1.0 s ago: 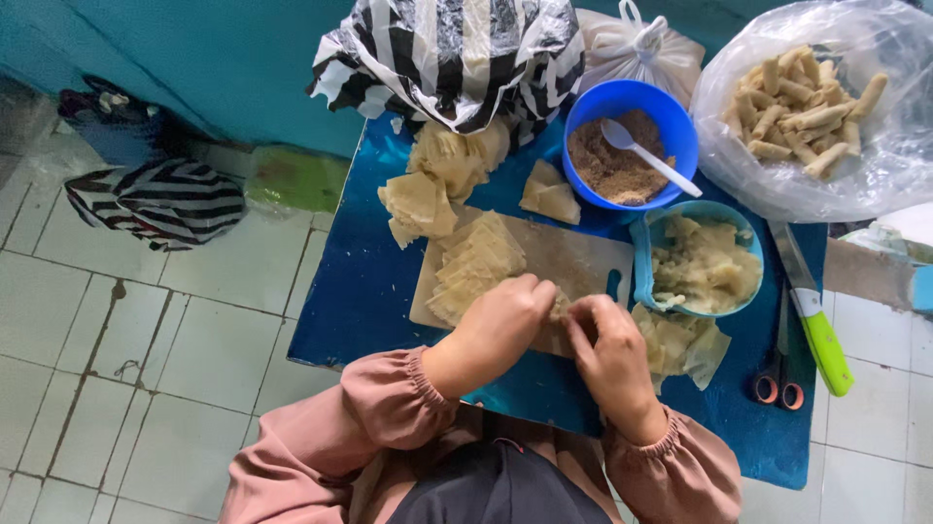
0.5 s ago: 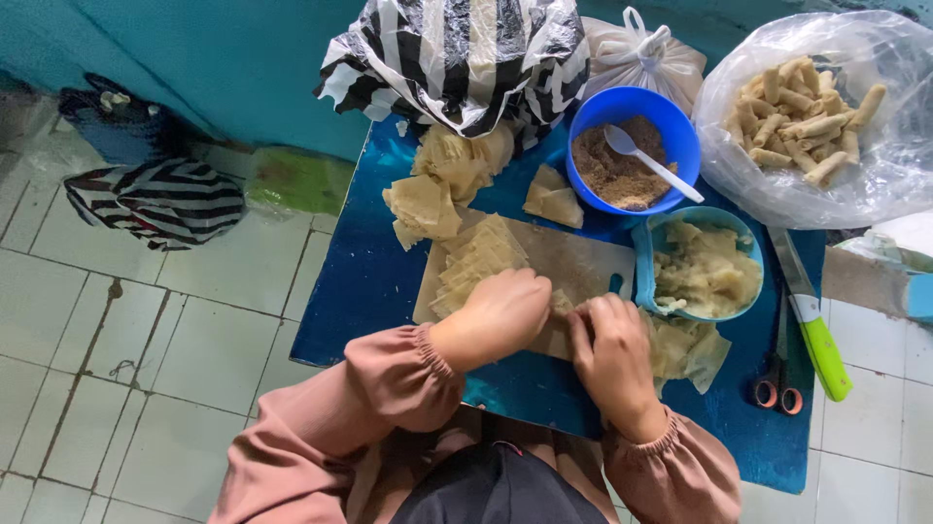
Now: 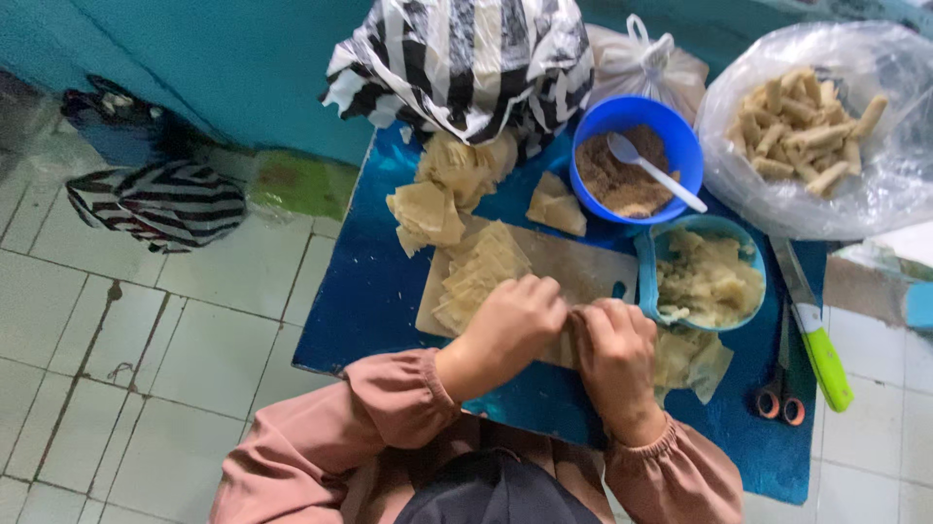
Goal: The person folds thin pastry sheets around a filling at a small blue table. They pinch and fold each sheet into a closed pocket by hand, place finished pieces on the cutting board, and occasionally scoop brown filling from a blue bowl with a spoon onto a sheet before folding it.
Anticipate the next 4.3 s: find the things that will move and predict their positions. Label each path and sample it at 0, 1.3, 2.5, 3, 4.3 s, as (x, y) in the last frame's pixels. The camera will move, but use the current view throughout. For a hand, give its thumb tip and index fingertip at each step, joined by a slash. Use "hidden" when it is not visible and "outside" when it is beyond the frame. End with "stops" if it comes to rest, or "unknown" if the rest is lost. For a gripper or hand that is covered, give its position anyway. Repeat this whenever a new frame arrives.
white plastic spoon: (655, 170) (655, 170) (652, 164) (665, 163) (647, 239)
left hand: (545, 325)/(549, 314) (464, 282)/(454, 277) (537, 331)/(530, 320) (528, 329)/(533, 311) (541, 329)/(548, 289)
right hand: (574, 325)/(575, 311) (522, 347)/(509, 324) (677, 166)/(677, 162) (722, 157)/(695, 162) (679, 283)/(675, 272)

